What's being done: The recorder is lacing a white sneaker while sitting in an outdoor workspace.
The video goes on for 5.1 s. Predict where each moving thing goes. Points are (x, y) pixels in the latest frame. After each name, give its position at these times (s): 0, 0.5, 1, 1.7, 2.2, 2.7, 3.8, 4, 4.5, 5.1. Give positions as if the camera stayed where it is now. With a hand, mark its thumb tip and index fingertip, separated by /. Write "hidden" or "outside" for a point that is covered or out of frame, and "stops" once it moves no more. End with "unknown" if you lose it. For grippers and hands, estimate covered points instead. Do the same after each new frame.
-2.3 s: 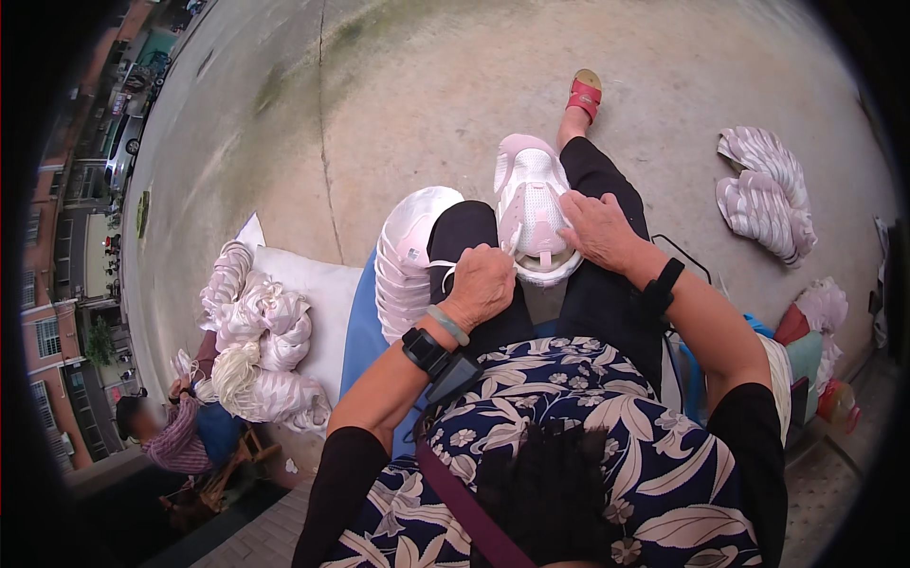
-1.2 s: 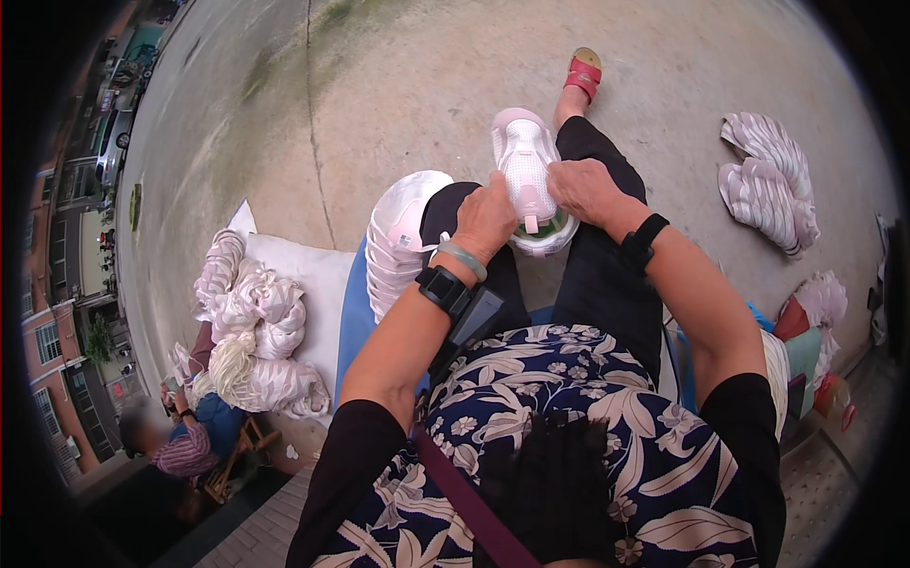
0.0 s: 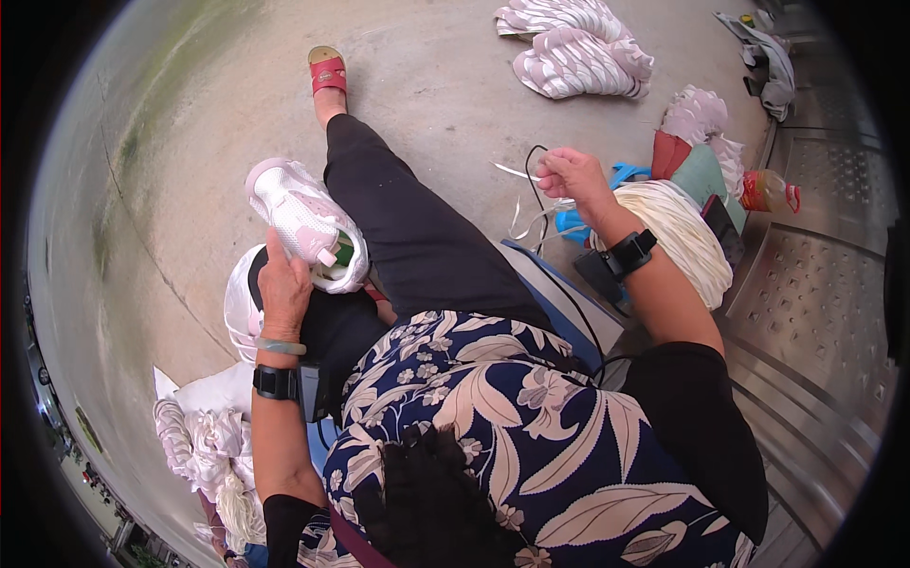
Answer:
white and pink sneaker: (304, 223) (303, 223) (303, 223) (302, 223) (286, 220) (287, 219) (287, 219) (287, 219) (287, 219) (304, 223)
flat white shoelace: hidden hidden hidden (610, 191) (528, 180) (301, 202) (321, 243) (320, 210) (294, 215) (291, 201)
left hand: (294, 258)/(273, 229) (289, 257)/(273, 230) (289, 256)/(271, 229) (289, 257)/(265, 227) (340, 243)/(317, 193) (315, 265)/(342, 254) (319, 274)/(320, 278) (307, 260)/(310, 261) (301, 228)/(301, 225) (288, 209)/(276, 210)
right hand: (544, 162)/(538, 168) (599, 216)/(598, 214) (590, 233)/(587, 230) (621, 192)/(614, 193) (499, 136)/(496, 130) (329, 131)/(332, 132) (320, 210)/(330, 208) (333, 157)/(348, 155) (299, 206)/(292, 197) (304, 189)/(305, 189)

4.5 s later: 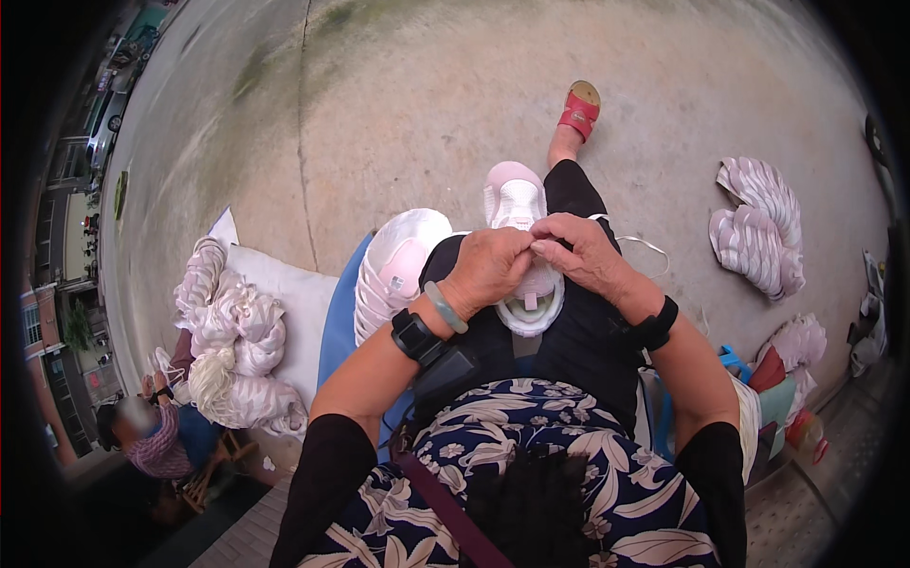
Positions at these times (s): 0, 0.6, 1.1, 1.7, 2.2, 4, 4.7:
white and pink sneaker: (520, 227) (525, 247) (525, 246) (526, 249) (523, 248) (529, 254) (529, 254)
flat white shoelace: (533, 241) (528, 220) (526, 220) (524, 224) (519, 238) (511, 232) (522, 231)
left hand: (530, 256)/(529, 252) (522, 225)/(511, 217) (520, 224)/(511, 215) (519, 228)/(505, 222) (519, 241)/(508, 233) (447, 258)/(442, 232) (340, 227)/(340, 227)
right hand: (547, 240)/(544, 227) (546, 221)/(543, 219) (544, 222)/(543, 221) (540, 222)/(540, 223) (533, 235)/(534, 232) (572, 233)/(578, 232) (695, 253)/(702, 253)

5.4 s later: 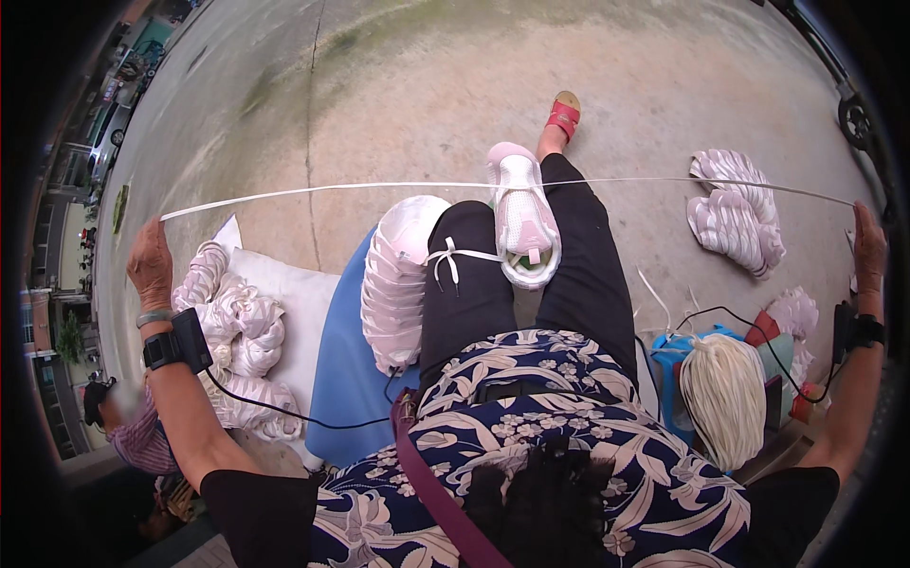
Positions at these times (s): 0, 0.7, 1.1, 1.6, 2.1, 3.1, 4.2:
left hand: (156, 226)/(154, 218) (100, 248)/(98, 246) (325, 231)/(323, 243) (498, 205)/(498, 216) (491, 202)/(491, 212) (494, 197)/(490, 188) (516, 211)/(498, 188)
right hand: (859, 214)/(859, 200) (849, 190)/(852, 183) (675, 202)/(678, 211) (544, 190)/(545, 194) (540, 189)/(539, 193) (536, 198)/(548, 198) (536, 191)/(533, 179)

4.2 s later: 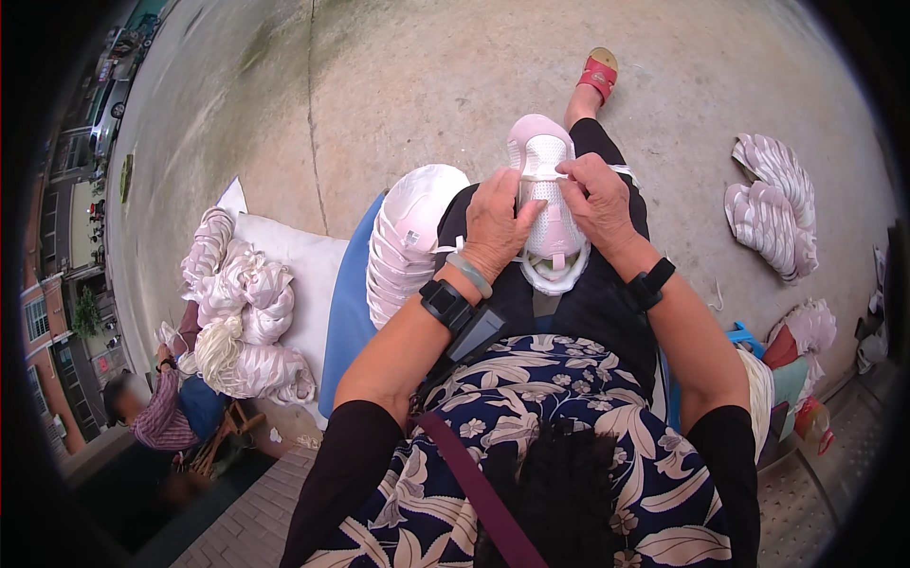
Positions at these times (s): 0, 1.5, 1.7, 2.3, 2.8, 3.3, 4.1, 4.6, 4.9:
flat white shoelace: (543, 177) (579, 121) (609, 129) (612, 153) (602, 166) (600, 167) (579, 169) (545, 177) (536, 180)
left hand: (542, 204)/(522, 175) (489, 161)/(488, 155) (492, 164)/(491, 158) (502, 171)/(496, 175) (519, 170)/(520, 171) (519, 169)/(518, 169) (543, 192)/(522, 186) (524, 199)/(516, 190) (518, 195)/(515, 188)
right hand: (568, 182)/(565, 169) (664, 87)/(653, 73) (726, 106)/(721, 87) (737, 156)/(732, 137) (707, 172)/(703, 160) (687, 176)/(687, 166) (630, 168)/(632, 160) (542, 195)/(560, 145) (541, 195)/(551, 142)

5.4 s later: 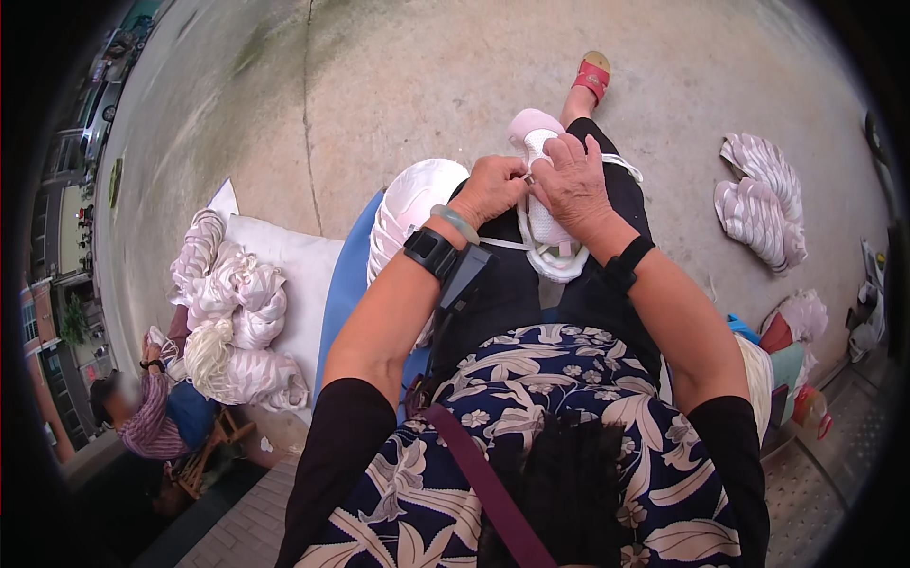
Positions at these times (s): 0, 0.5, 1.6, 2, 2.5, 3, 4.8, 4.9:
flat white shoelace: (532, 176) (561, 167) (584, 190) (563, 171) (567, 196) (570, 167) (581, 177) (579, 176)
left hand: (522, 183)/(528, 178) (522, 182)/(526, 174) (514, 163)/(519, 156) (518, 165)/(520, 158) (523, 170)/(526, 162) (525, 165)/(515, 153) (565, 185)/(558, 184) (563, 188)/(555, 187)
right hand: (540, 181)/(541, 156) (583, 228)/(586, 221) (806, 226)/(802, 236) (600, 200)/(602, 186) (630, 245)/(638, 260) (601, 194)/(613, 184) (574, 198)/(580, 165) (574, 201)/(582, 163)

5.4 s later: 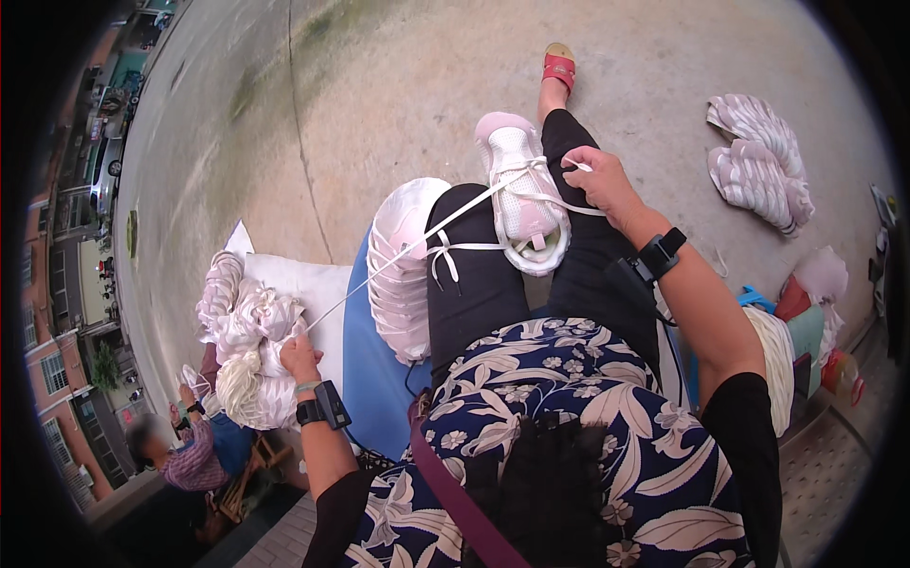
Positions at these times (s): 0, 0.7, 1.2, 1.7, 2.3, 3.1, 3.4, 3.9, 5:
white and pink sneaker: (523, 195) (525, 193) (525, 194) (520, 194) (520, 194) (520, 194) (520, 194) (520, 194) (504, 184)
flat white shoelace: (476, 202) (417, 200) (432, 208) (438, 230) (521, 177) (522, 170) (553, 174) (613, 218) (529, 233)
left hand: (304, 332)/(309, 342) (196, 311)/(208, 321) (216, 319)/(227, 329) (240, 354)/(252, 362) (518, 180)/(510, 162) (528, 181)/(523, 163) (543, 198)/(527, 135) (561, 258)/(559, 272) (584, 276)/(577, 285)
right hand: (563, 181)/(564, 167) (540, 157)/(541, 150) (533, 154)/(530, 151) (564, 151)/(565, 165) (544, 157)/(533, 163) (529, 167)/(511, 166) (564, 135)/(548, 140) (716, 104)/(708, 103) (506, 187)/(511, 186)

